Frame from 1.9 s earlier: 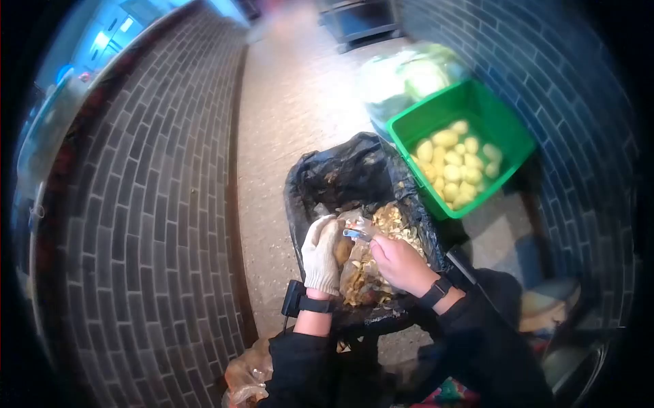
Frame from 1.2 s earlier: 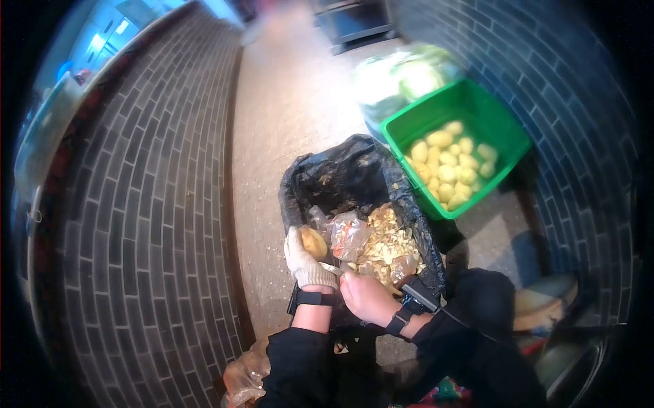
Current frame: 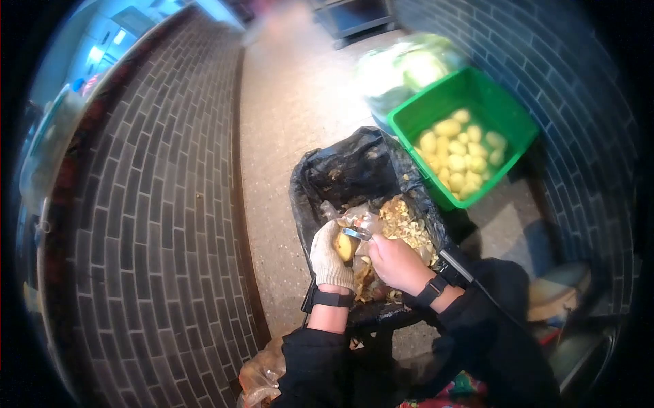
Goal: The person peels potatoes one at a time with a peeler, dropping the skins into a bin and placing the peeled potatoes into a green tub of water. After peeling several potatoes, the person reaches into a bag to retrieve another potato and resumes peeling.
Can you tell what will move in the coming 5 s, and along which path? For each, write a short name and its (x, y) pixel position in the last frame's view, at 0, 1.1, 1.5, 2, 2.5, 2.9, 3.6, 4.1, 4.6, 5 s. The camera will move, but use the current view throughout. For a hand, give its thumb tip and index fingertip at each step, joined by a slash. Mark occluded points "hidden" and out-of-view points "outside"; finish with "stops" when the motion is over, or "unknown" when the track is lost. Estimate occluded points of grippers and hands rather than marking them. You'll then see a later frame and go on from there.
potato: (343, 245) (337, 232) (340, 234) (322, 227) (345, 237) (332, 229) (325, 230) (348, 230) (335, 232) (320, 226)
metal vegetable peeler: (364, 236) (366, 225) (366, 225) (347, 255) (368, 228) (367, 224) (349, 262) (370, 216) (355, 243) (351, 250)
left hand: (329, 222)/(338, 220) (314, 211)/(330, 209) (324, 212)/(336, 211) (296, 217)/(314, 214) (335, 216)/(337, 213) (306, 212)/(329, 211) (303, 216)/(326, 216) (327, 209)/(349, 212) (319, 216)/(326, 216) (300, 215)/(319, 215)
right hand: (372, 244)/(378, 251) (374, 236)/(379, 241) (373, 235)/(377, 241) (355, 262)/(362, 264) (375, 240)/(381, 241) (375, 236)/(379, 240) (354, 272)/(362, 273) (381, 222)/(387, 230) (364, 255)/(370, 252) (361, 260)/(368, 261)

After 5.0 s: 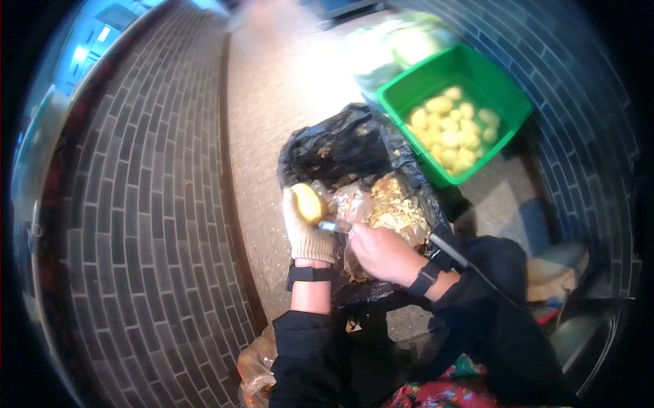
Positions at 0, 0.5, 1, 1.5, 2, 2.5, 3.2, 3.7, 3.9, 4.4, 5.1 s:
potato: (309, 204) (339, 211) (321, 213) (317, 206) (332, 214) (306, 207) (324, 212) (304, 205) (317, 208) (334, 214) (316, 207)
metal vegetable peeler: (342, 227) (359, 195) (343, 226) (358, 204) (353, 206) (336, 237) (350, 209) (338, 227) (357, 199) (352, 205) (349, 216)
left hand: (288, 193)/(308, 192) (318, 186)/(341, 189) (306, 198)/(322, 198) (284, 195)/(311, 192) (313, 192)/(328, 192) (276, 198)/(305, 196) (297, 191)/(317, 190) (274, 195)/(300, 189) (286, 193)/(311, 190) (315, 188)/(322, 190) (294, 191)/(314, 190)
right hand: (353, 237)/(360, 238) (369, 204)/(374, 207) (355, 240)/(359, 236) (367, 216)/(373, 219) (362, 215)/(369, 219) (344, 248)/(353, 248) (358, 223)/(365, 225) (350, 238)/(358, 239) (367, 208)/(374, 211) (359, 218)/(368, 221) (354, 227)/(363, 230)

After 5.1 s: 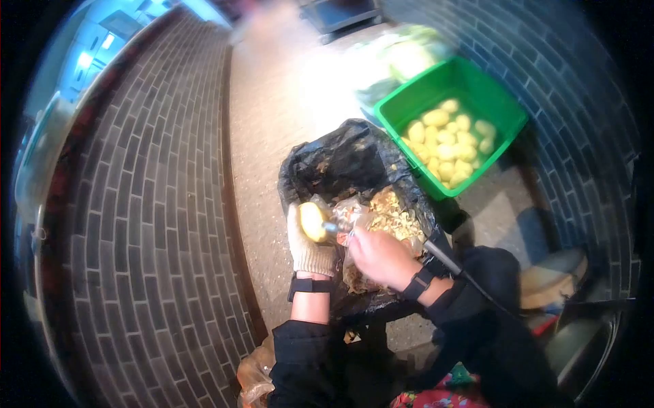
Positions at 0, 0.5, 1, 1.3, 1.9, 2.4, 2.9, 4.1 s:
potato: (314, 221) (315, 228) (311, 223) (332, 228) (310, 220) (323, 224) (309, 223) (305, 226)
metal vegetable peeler: (344, 230) (340, 233) (346, 228) (349, 215) (340, 238) (341, 226) (343, 223) (330, 256)
left hand: (293, 206)/(311, 205) (294, 207)/(313, 205) (286, 208)/(305, 203) (315, 204)/(324, 202) (285, 202)/(309, 201) (297, 205)/(320, 207) (280, 212)/(309, 208) (279, 222)/(313, 206)
right hand: (350, 240)/(359, 243) (346, 247)/(353, 249) (352, 236)/(362, 237) (358, 220)/(361, 221) (352, 244)/(358, 245) (352, 237)/(358, 228) (354, 233)/(357, 233) (337, 263)/(345, 259)

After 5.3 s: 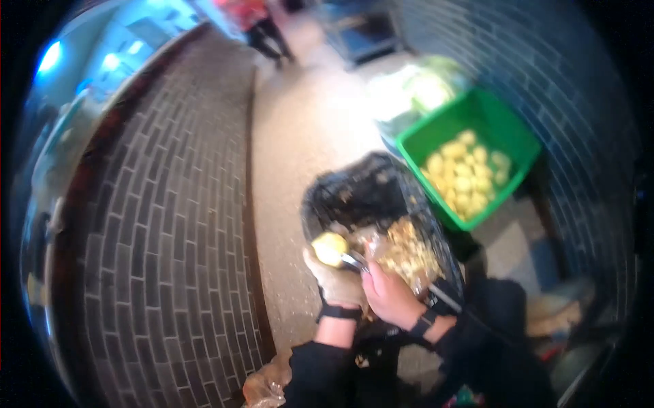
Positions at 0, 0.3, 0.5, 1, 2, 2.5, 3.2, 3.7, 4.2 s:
potato: (330, 249) (334, 249) (336, 250) (330, 244) (354, 240) (354, 243) (335, 247) (324, 260) (347, 269)
metal vegetable peeler: (358, 264) (356, 275) (356, 274) (356, 261) (375, 241) (374, 243) (377, 243) (433, 260) (394, 254)
left hand: (306, 246)/(336, 231) (309, 247)/(338, 236) (311, 246)/(340, 238) (308, 241)/(331, 233) (336, 240)/(349, 238) (338, 239)/(351, 232) (341, 251)/(337, 233) (330, 258)/(325, 240) (366, 282)/(343, 251)
right hand: (365, 276)/(368, 273) (360, 285)/(368, 283) (361, 288)/(368, 284) (365, 275)/(374, 275) (382, 254)/(386, 255) (382, 250)/(387, 257) (386, 250)/(393, 255) (441, 270)/(445, 274) (394, 251)/(402, 259)

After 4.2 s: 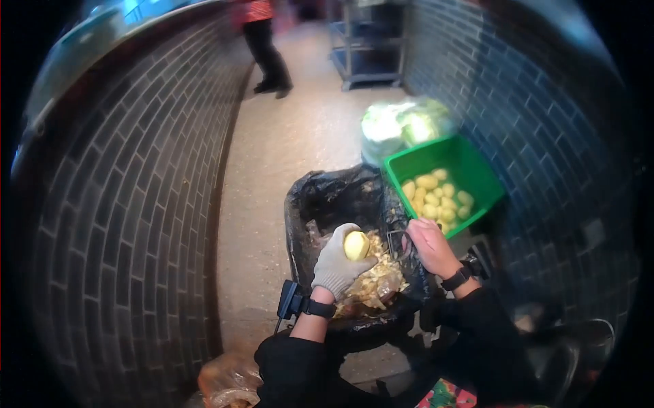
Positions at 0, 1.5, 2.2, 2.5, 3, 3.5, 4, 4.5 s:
potato: (357, 246) (380, 262) (377, 262) (387, 264) (382, 261) (389, 263) (394, 266) (381, 251)
metal vegetable peeler: (405, 235) (412, 241) (412, 242) (414, 244) (414, 245) (419, 240) stops
left hand: (374, 258)/(355, 230) (392, 274)/(380, 235) (390, 274)/(377, 245) (398, 277)/(390, 246) (391, 273)/(382, 246) (398, 279)/(393, 248) (392, 272)/(401, 236) (382, 244)/(369, 228)

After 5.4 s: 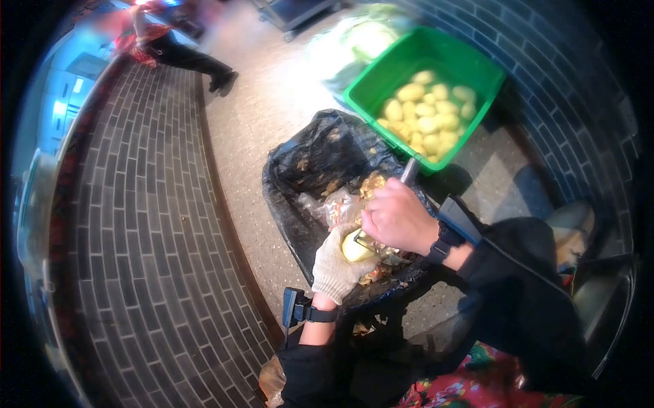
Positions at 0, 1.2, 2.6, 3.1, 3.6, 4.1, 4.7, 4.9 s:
potato: (358, 246) (345, 245) (352, 242) (349, 233) (350, 212) (340, 225) (369, 224) (369, 229)
metal vegetable peeler: (382, 212) (390, 203) (381, 212) (394, 210) (395, 202) (396, 194) (393, 199) (406, 191)
left hand: (379, 257)/(357, 228) (371, 254)/(339, 220) (375, 257)/(357, 226) (376, 246)/(354, 214) (370, 224)/(351, 205) (365, 238)/(341, 212) (394, 235)/(366, 214) (392, 244)/(367, 218)
right hand: (363, 214)/(381, 223) (375, 194)/(387, 207) (365, 212)/(378, 221) (382, 199)/(394, 205) (423, 147)/(421, 148) (386, 174)/(398, 185) (376, 189)/(387, 202) (385, 180)/(398, 191)

